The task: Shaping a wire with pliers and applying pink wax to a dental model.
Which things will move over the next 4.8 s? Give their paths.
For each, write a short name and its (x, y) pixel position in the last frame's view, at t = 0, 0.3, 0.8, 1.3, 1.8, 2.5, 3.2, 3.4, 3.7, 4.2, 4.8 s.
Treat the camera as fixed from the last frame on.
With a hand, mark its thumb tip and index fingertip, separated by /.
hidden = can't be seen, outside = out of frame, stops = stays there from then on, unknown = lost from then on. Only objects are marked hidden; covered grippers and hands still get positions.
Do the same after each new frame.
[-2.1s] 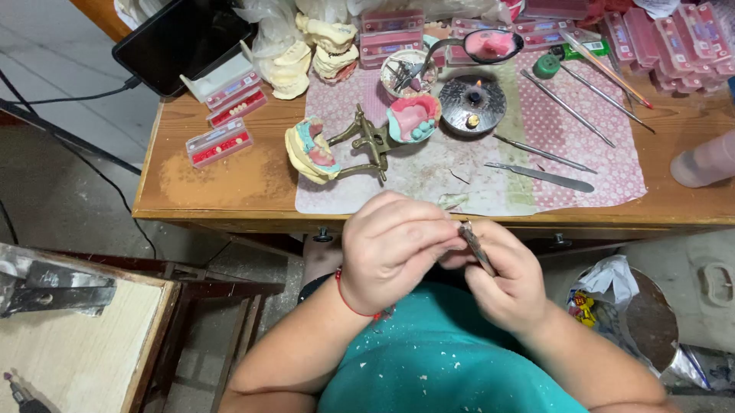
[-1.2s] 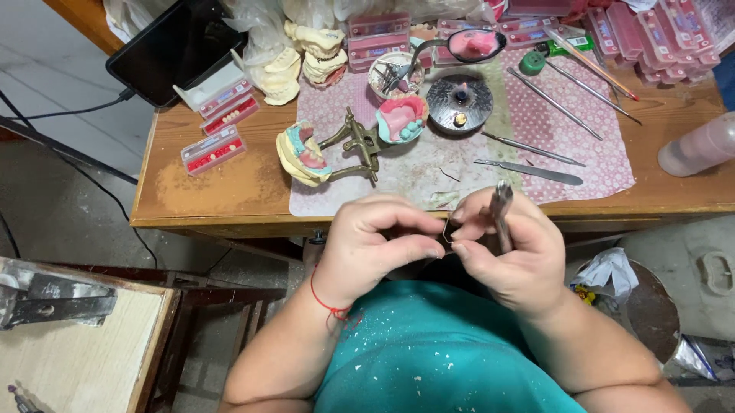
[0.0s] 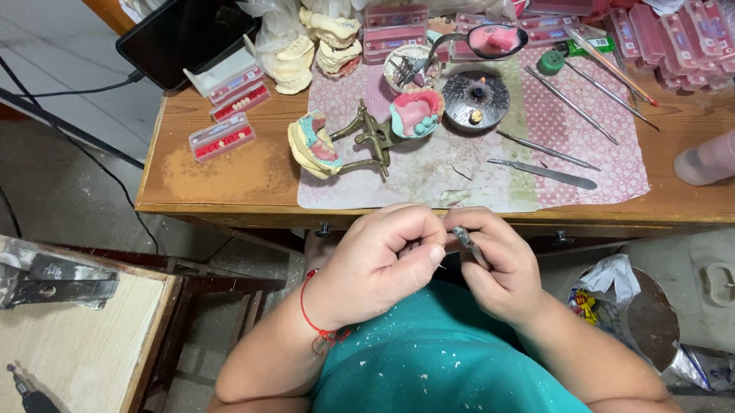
steel pliers: (472, 248) (496, 209) (514, 204) (482, 231) (500, 229) (469, 235) (470, 240) (473, 243) (485, 257) (499, 279) (533, 218)
small bent wire: (441, 265) (448, 235) (462, 218) (457, 238) (449, 236) (438, 234) (436, 239) (437, 240) (443, 248) (461, 274) hidden
left hand: (444, 245)/(430, 258) (445, 229)/(428, 242) (438, 242)/(427, 240) (455, 232)/(459, 234) (446, 234)/(441, 233) (430, 234)/(434, 237) (435, 241)/(428, 246) (438, 241)/(430, 245) (444, 251)/(433, 255) (464, 271)/(452, 275) (456, 234)/(452, 229)
right hand: (464, 250)/(445, 250) (465, 244)/(460, 231) (477, 217)/(477, 214) (468, 221)/(469, 228) (480, 231)/(486, 233) (490, 235)/(474, 238) (507, 238)/(485, 242) (511, 241)/(485, 248) (519, 262)/(499, 286) (506, 300)/(545, 317) (552, 229)/(533, 231)

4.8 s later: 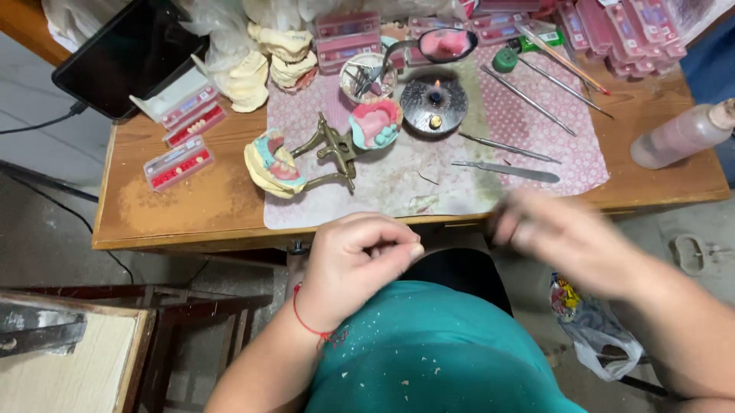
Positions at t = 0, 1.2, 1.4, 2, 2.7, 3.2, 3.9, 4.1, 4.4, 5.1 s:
steel pliers: (496, 224) (542, 119) stops
small bent wire: hidden (372, 164) (376, 142) hidden hidden hidden hidden hidden hidden hidden
left hand: (419, 250)/(416, 245) (364, 169)/(358, 155) (354, 155)/(348, 120) (368, 150)/(366, 121) (368, 155)/(367, 115) (375, 165)/(370, 116) (375, 167)/(366, 113) (375, 167)/(365, 115) (372, 158)/(365, 114) (375, 155)/(364, 115)
right hand: (516, 232)/(499, 234) (382, 163)/(383, 166) (385, 143)/(383, 146) (384, 135)/(391, 144) (393, 135)/(397, 118) (384, 143)/(403, 126) stops

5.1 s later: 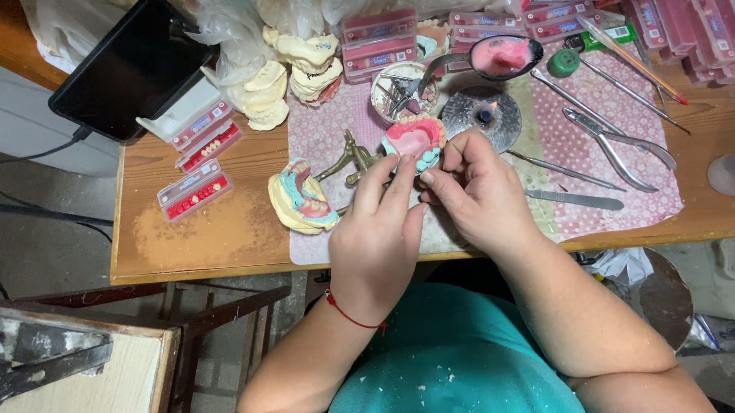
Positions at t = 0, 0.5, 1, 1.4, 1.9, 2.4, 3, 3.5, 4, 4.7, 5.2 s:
small bent wire: hidden hidden hidden hidden hidden hidden (413, 166) (415, 171) (453, 192) (517, 229) (519, 240)
left hand: (420, 197)/(410, 157) (423, 196)/(412, 158) (424, 194)/(413, 149) (416, 186)/(410, 153) (413, 173)/(414, 154) (414, 172)/(414, 154) (413, 175)/(412, 155) (413, 180)/(410, 149) (419, 180)/(420, 173) (522, 235)/(515, 227) (511, 233)/(506, 235)
right hand: (429, 174)/(450, 165) (436, 170)/(453, 166) (436, 168)/(454, 162) (435, 171)/(455, 163) (431, 170)/(452, 163) (434, 171)/(453, 165) (430, 173)/(450, 166) (431, 172)/(450, 165) (432, 173)/(442, 163) (516, 229)/(511, 228) (626, 176)/(647, 156)

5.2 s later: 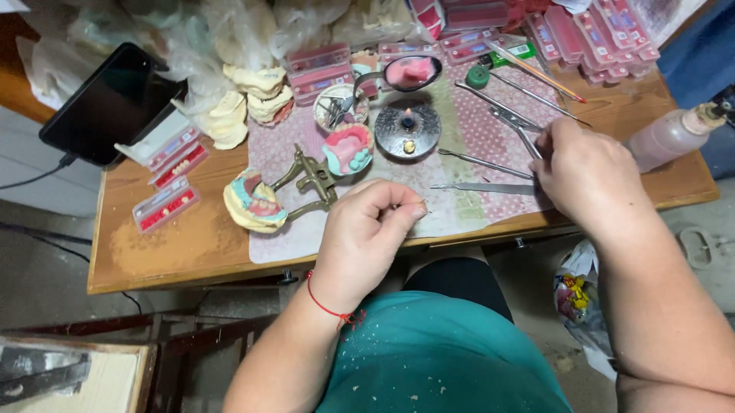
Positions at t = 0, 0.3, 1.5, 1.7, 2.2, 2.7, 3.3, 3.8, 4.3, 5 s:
steel pliers: (523, 131) (549, 125) (439, 224) (440, 223) (436, 227) (437, 234) (517, 129) (521, 140) stops
small bent wire: (426, 212) (422, 217) hidden hidden (401, 210) (406, 217) (386, 202) (389, 220) (359, 200) (347, 172)
left hand: (418, 207)/(416, 210) (413, 216)/(410, 219) (403, 217)/(389, 218) (400, 214)/(390, 221) (395, 214)/(391, 219) (401, 218)/(395, 227) (379, 210)/(381, 211) (377, 213)/(379, 210) (353, 200)/(355, 201) (344, 179)/(343, 162)
right hand: (538, 165)/(553, 146) (557, 158)/(569, 154) (459, 259)/(416, 237) (462, 256)/(424, 243) (454, 256)/(431, 263) (443, 257)/(443, 275) (511, 162)/(523, 153) (395, 236)/(399, 223) (360, 197)/(367, 201) (364, 169)/(373, 174)

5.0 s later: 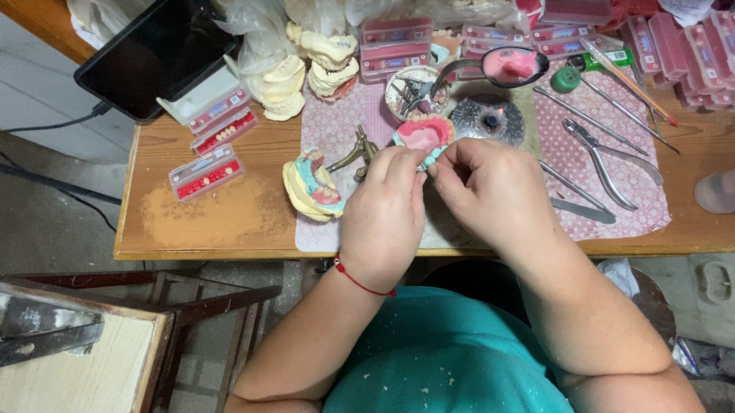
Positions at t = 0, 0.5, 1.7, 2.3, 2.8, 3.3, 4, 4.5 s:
left hand: (419, 175)/(422, 157) (420, 169)/(415, 160) (422, 173)/(414, 159) (423, 173)/(416, 157) (421, 171)/(417, 155) (413, 174)/(415, 157) (416, 173)/(416, 149) (403, 192)/(383, 159)
right hand: (442, 167)/(449, 174) (444, 170)/(452, 146) (445, 160)/(454, 150) (443, 160)/(451, 155) (438, 163)/(451, 157) (439, 164)/(453, 158) (438, 163)/(454, 158) (481, 165)/(496, 166)

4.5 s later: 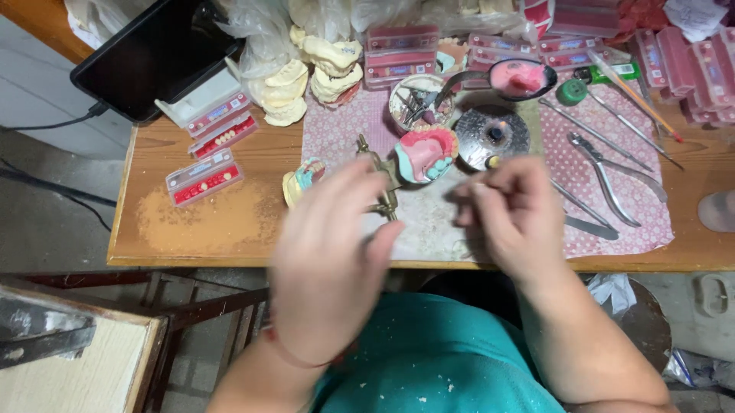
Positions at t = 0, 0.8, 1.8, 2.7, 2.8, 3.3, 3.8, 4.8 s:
brass articulator with dental models: (378, 174) (383, 180) (377, 173) (397, 172) stops
metal wax spatula: (577, 203) (578, 185) (621, 136) (611, 126) (609, 126) (608, 134) (588, 151) (581, 148)
left hand: (401, 216)/(382, 181) (353, 237)/(313, 172) (352, 232)/(280, 171) (371, 228)/(307, 167) stops
right hand: (480, 184)/(496, 186) (585, 209)/(581, 201) (620, 142)/(611, 132) (613, 135)/(598, 122) (619, 135)/(601, 121) (620, 146)/(604, 132) (597, 159)/(579, 145) (601, 159)/(583, 148)

